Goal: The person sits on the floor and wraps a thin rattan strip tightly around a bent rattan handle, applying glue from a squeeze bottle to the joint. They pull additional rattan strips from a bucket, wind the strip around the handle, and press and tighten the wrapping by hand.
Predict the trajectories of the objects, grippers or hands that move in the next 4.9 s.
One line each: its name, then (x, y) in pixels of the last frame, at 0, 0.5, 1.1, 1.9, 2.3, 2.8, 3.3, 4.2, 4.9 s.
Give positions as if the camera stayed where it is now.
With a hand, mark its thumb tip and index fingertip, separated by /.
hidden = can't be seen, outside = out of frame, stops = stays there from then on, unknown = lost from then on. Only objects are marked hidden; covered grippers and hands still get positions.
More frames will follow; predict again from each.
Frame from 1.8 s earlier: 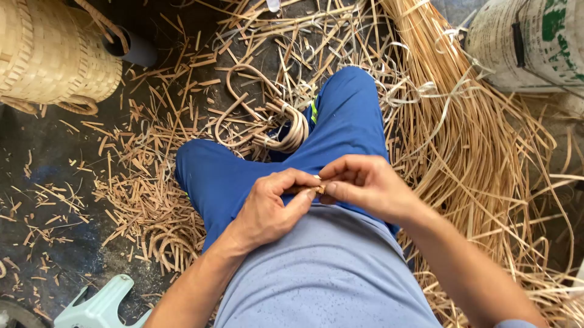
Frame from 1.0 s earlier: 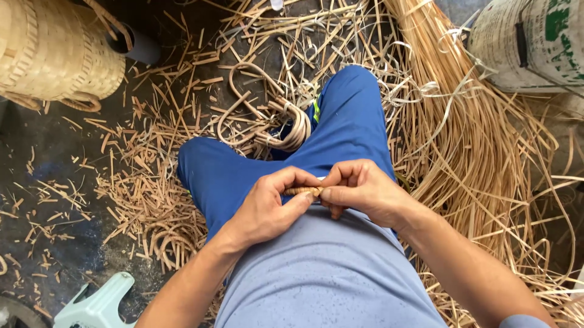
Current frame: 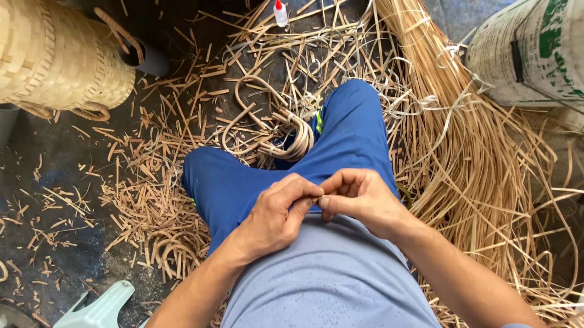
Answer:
U-shaped wrapped rattan handle: (316, 199) (303, 191) (296, 195) (286, 183) (286, 158) (283, 157) (283, 167) (302, 168) (293, 234)
left hand: (310, 199)/(316, 192) (302, 198)/(305, 177) (294, 207)/(304, 184) (286, 195)/(286, 173) (282, 179)/(281, 162) (275, 176)/(276, 161) (281, 175)/(282, 156) (294, 195)/(296, 170) (289, 262)/(283, 240)
right hand: (324, 202)/(321, 195) (318, 195)/(330, 179) (308, 196)/(314, 190) (298, 183)/(305, 177) (298, 186)/(292, 166) (292, 170)/(289, 172) (295, 167)/(290, 175) (310, 173)/(312, 175) (307, 240)/(316, 235)

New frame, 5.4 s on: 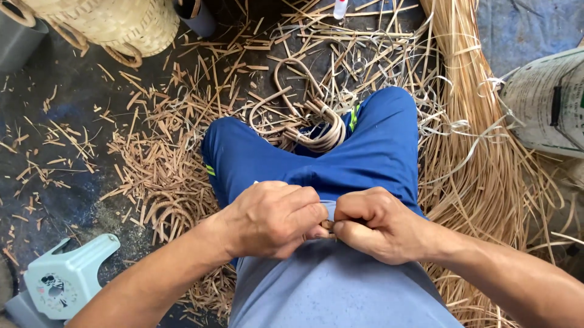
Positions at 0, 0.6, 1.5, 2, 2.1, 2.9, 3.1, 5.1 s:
U-shaped wrapped rattan handle: (328, 225) (325, 216) (332, 235) (333, 226) (324, 208) (334, 250) (334, 250) hidden
left hand: (325, 233)/(319, 217) (315, 206)/(310, 201) (326, 237)/(320, 228) (316, 233)/(311, 226) (312, 212)/(311, 201) (330, 250)/(303, 234) (333, 253)/(306, 233) (313, 260)/(312, 234)
right hand: (340, 228)/(352, 231) (333, 208)/(339, 202) (340, 238)/(351, 245) (346, 230)/(351, 234) (342, 220)/(331, 203) (344, 260)/(329, 242) (347, 260)/(332, 242) (357, 280)/(351, 254)

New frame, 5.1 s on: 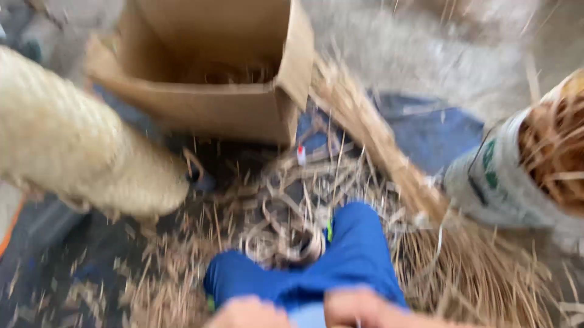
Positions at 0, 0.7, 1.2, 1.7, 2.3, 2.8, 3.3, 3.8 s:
U-shaped wrapped rattan handle: hidden (291, 241) (299, 253) (290, 237) (303, 217) (308, 220) (306, 221) (320, 214)
left hand: (288, 312)/(285, 289) (278, 238)/(282, 221) (286, 243)/(291, 225) (283, 229)/(285, 210) (303, 226)/(308, 227) (307, 231)/(313, 244) (300, 238)/(302, 221) (309, 207)/(313, 204)
right hand: outside/(330, 312) (296, 251)/(295, 233) (302, 271)/(303, 245) (292, 258)/(293, 232) (299, 255)/(299, 246) (306, 266)/(316, 268) (312, 250)/(315, 248) (329, 237)/(335, 221)

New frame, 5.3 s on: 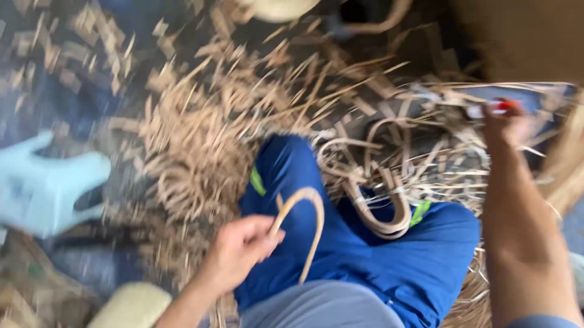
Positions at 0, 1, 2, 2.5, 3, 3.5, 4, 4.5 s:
U-shaped wrapped rattan handle: (304, 194) outside outside outside outside (467, 327) (452, 327) (449, 327)
glue squeeze bottle with red nozzle: (488, 109) outside outside outside outside outside outside outside
left hand: (278, 241)/(281, 234) outside outside outside outside outside outside outside
right hand: (485, 107)/(497, 101) outside outside outside outside outside outside outside

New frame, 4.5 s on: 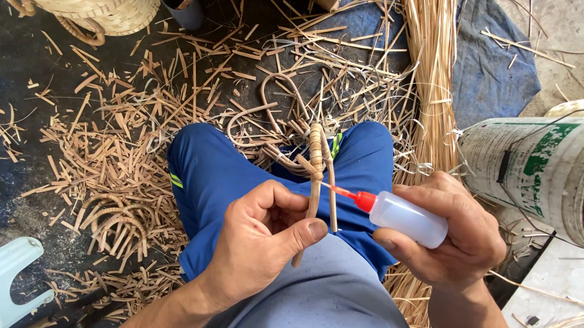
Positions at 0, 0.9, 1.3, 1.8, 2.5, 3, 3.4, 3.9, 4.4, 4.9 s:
U-shaped wrapped rattan handle: (316, 138) (317, 111) (313, 104) (296, 105) (305, 113) (307, 114) (306, 113) (307, 112) (309, 106) (302, 102)
glue squeeze bottle with red nozzle: (402, 217) (459, 200) (451, 200) (445, 193) (405, 193) (401, 192) (405, 192) (403, 190) (406, 187) (422, 191)
left hand: (319, 225)/(311, 216) (290, 205)/(289, 192) (275, 197)/(274, 182) (281, 212)/(273, 197) (315, 238)/(298, 216) (319, 240)/(300, 221) (317, 237)/(299, 217) (318, 238)/(300, 218) (313, 229)/(299, 212) (309, 195)/(299, 188)
right hand: (374, 227)/(408, 186) (457, 222)/(452, 182) (442, 208)/(449, 179) (431, 201)/(439, 176) (387, 197)/(407, 170) (381, 196)/(403, 169) (384, 194)/(405, 171) (381, 193)/(406, 167) (388, 193)/(407, 168) (415, 202)/(422, 174)

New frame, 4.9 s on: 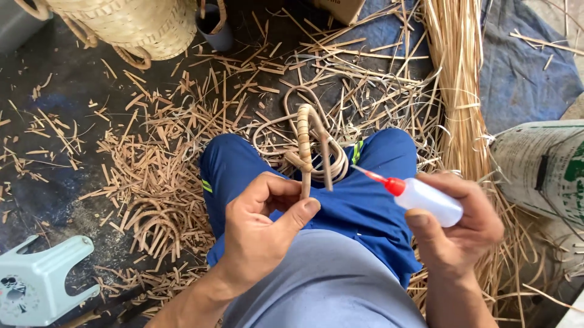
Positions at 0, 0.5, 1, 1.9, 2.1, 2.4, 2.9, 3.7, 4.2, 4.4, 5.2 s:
U-shaped wrapped rattan handle: (305, 117) (289, 128) (299, 133) (297, 133) (299, 133) (316, 110) (231, 108) (209, 103) (260, 115) (263, 95) (203, 7)
glue squeeze bottle with red nozzle: (426, 200) (391, 210) (391, 210) (386, 206) (391, 198) (440, 169) (381, 98) (393, 59) (332, 66) stops
left hand: (312, 203)/(304, 196) (316, 212)/(300, 200) (317, 215)/(304, 205) (314, 213)/(301, 205) (309, 205)/(299, 197) (287, 175)/(287, 172) (222, 163)/(222, 158) (206, 146)/(207, 143) (239, 139)/(238, 132) (269, 159)/(229, 108) (233, 55)/(209, 15)
right hand: (417, 211)/(428, 184) (372, 219)/(396, 182) (370, 218)/(395, 180) (363, 214)/(390, 179) (376, 210)/(396, 176) (430, 184)/(446, 155) (373, 103)/(384, 93) (390, 68)/(400, 63) (276, 111)/(278, 110) (271, 99)/(275, 104) (208, 16)/(209, 6)

